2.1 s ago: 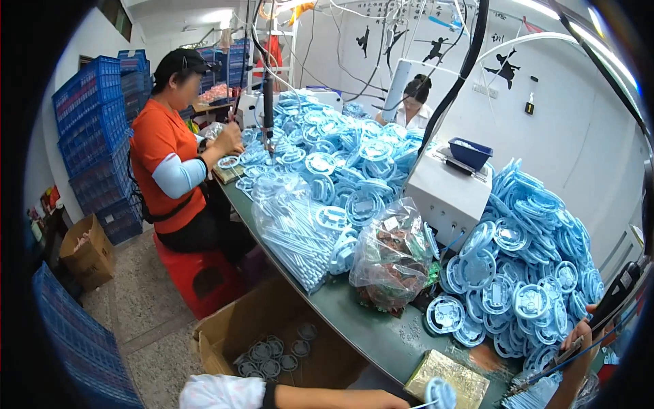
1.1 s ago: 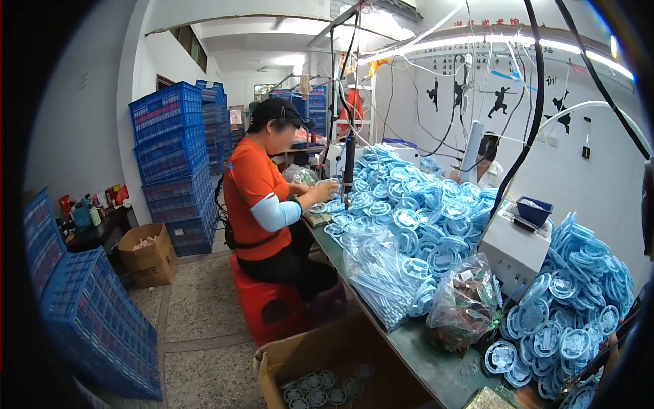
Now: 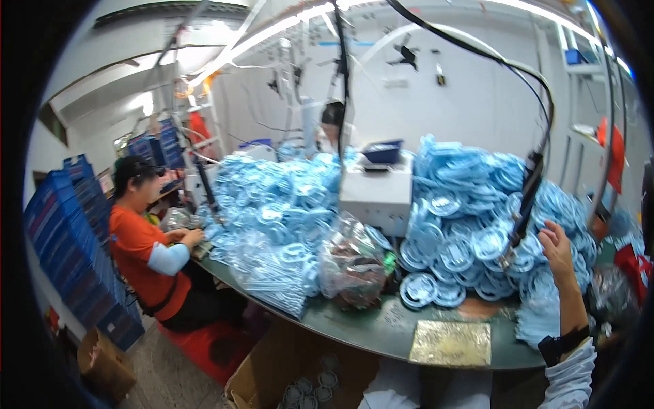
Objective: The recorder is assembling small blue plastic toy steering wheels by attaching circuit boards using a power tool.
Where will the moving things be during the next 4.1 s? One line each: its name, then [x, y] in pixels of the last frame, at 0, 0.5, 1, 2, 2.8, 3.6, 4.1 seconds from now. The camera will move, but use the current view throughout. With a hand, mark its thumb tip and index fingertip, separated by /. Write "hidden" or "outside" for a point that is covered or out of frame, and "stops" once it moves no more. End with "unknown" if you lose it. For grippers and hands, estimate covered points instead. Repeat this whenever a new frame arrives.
clear plastic bag of circuit boards: [353, 261] [353, 261] [353, 261] [353, 261] [352, 255] [348, 244] [349, 255]
left hand: outside [385, 391]/[384, 389] [446, 309]/[444, 307] [433, 345]/[428, 343] [367, 280]/[362, 258] [349, 239]/[346, 236] [371, 317]/[360, 306]
right hand: [541, 236]/[543, 223] [509, 353]/[508, 352] [503, 357]/[503, 353] [505, 355]/[505, 353] stops

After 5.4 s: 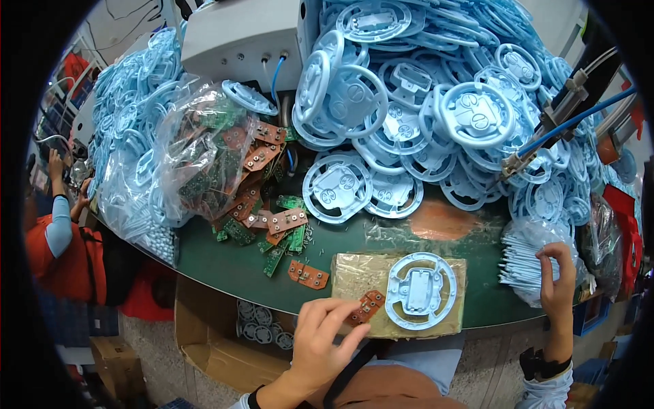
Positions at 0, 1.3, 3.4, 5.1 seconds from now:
blue steering wheel back half: [420, 291] [411, 304] [412, 302] [412, 298]
brown circuit board: [366, 307] [399, 331] [411, 303] [413, 290]
thin blue plastic rod: hidden [457, 299] [484, 293] [439, 293]
left hand: [363, 327]/[356, 309] [392, 337]/[398, 329] [407, 330]/[415, 304] [411, 328]/[423, 305]
right hand: [542, 259]/[543, 256] [464, 320]/[459, 310] [458, 320]/[452, 310] unknown

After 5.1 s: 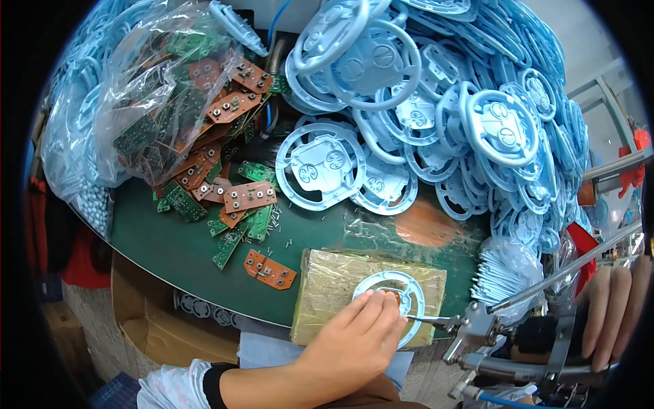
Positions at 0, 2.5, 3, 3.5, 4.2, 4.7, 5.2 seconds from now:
black power screwdriver: hidden outside [512, 395] outside [551, 401] [646, 201] [641, 154]
blue steering wheel back half: [389, 308] [384, 306] [387, 307] [385, 309] [401, 309] [395, 323] [395, 323]
blue steering wheel front half: [320, 165] [320, 165] [320, 165] [320, 165] [320, 165] [306, 147] [416, 261]
brown circuit board: [391, 299] [383, 304] [386, 305] [384, 306] [399, 306] [387, 315] [387, 315]
left hand: [386, 340]/[402, 317] [374, 351]/[375, 307] [376, 350]/[377, 310] [373, 348]/[375, 308] [386, 350]/[389, 310] [313, 187]/[308, 177] [363, 253]/[372, 243]

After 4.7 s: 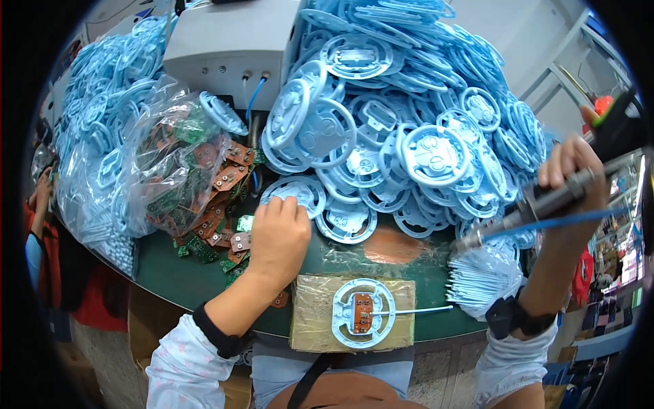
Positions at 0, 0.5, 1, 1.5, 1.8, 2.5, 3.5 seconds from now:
black power screwdriver: [577, 172] [561, 134] stops
blue steering wheel back half: [363, 313] [363, 313] [363, 313] [379, 326] [382, 333] [377, 337] [379, 293]
blue steering wheel front half: [293, 196] [364, 263] [395, 304] [391, 322] [394, 329] [377, 330] [376, 294]
thin blue plastic rod: [419, 310] [419, 310] [426, 306] [433, 302] [438, 299] [440, 256] [330, 377]
left hand: [302, 226]/[297, 218] [332, 263]/[342, 258] [330, 287]/[324, 274] [366, 331]/[376, 313] [373, 341]/[382, 321] [373, 353]/[358, 325] [373, 326]/[386, 275]
right hand: [588, 144]/[569, 101] [599, 218]/[604, 188] [399, 329]/[396, 289] [389, 349]/[383, 321] [394, 355]/[386, 333] [364, 367]/[356, 351] [370, 330]/[367, 304]

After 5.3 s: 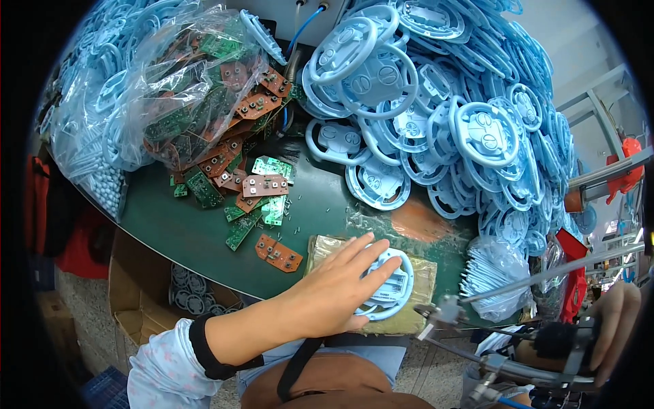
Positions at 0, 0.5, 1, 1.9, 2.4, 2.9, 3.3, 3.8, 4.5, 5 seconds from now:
black power screwdriver: hidden [535, 337] [539, 382] [552, 368] [513, 341] [578, 307] [542, 285] [587, 298] [568, 268] [541, 258]
blue steering wheel back half: [384, 283] [391, 285] [388, 282] [388, 280] [393, 281] [363, 286] [362, 285] [381, 287] [368, 302] [381, 303]
blue steering wheel front half: [384, 286] [391, 288] [388, 285] [388, 283] [393, 284] [363, 289] [362, 287] [382, 289] [368, 305] [381, 306]
left hand: [362, 316]/[398, 260] [368, 318]/[406, 261] [363, 314]/[399, 260] [364, 313]/[399, 260] [368, 315]/[404, 259] [352, 319]/[395, 286] [372, 307]/[398, 297] [367, 316]/[410, 279] [345, 337]/[387, 288] [354, 335]/[384, 276]

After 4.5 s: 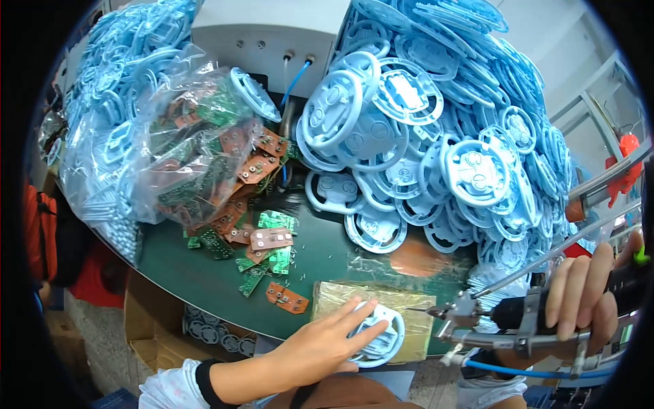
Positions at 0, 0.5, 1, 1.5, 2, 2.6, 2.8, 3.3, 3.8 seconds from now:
black power screwdriver: [547, 310] [514, 315] [526, 354] [466, 346] [575, 323] [595, 304] [600, 297] [592, 295] [595, 287]
blue steering wheel back half: [374, 334] [386, 336] [380, 332] [384, 333] [381, 324] [217, 382] [207, 325] hidden hidden
blue steering wheel front half: [374, 337] [386, 338] [380, 335] [384, 336] [382, 326] [218, 383] [207, 326] hidden hidden
thin blue plastic rod: hidden hidden [354, 383] [357, 386] [338, 387] [185, 375] [198, 357] hidden hidden
left hand: [353, 367]/[390, 324] [361, 365]/[386, 313] [363, 346]/[375, 278] [366, 348]/[378, 281] [362, 366]/[348, 337] [186, 388]/[194, 383] [188, 354]/[183, 344] [196, 408]/[192, 408] [212, 384]/[208, 386]
right hand: [607, 296]/[633, 213] [559, 316]/[596, 247] unknown

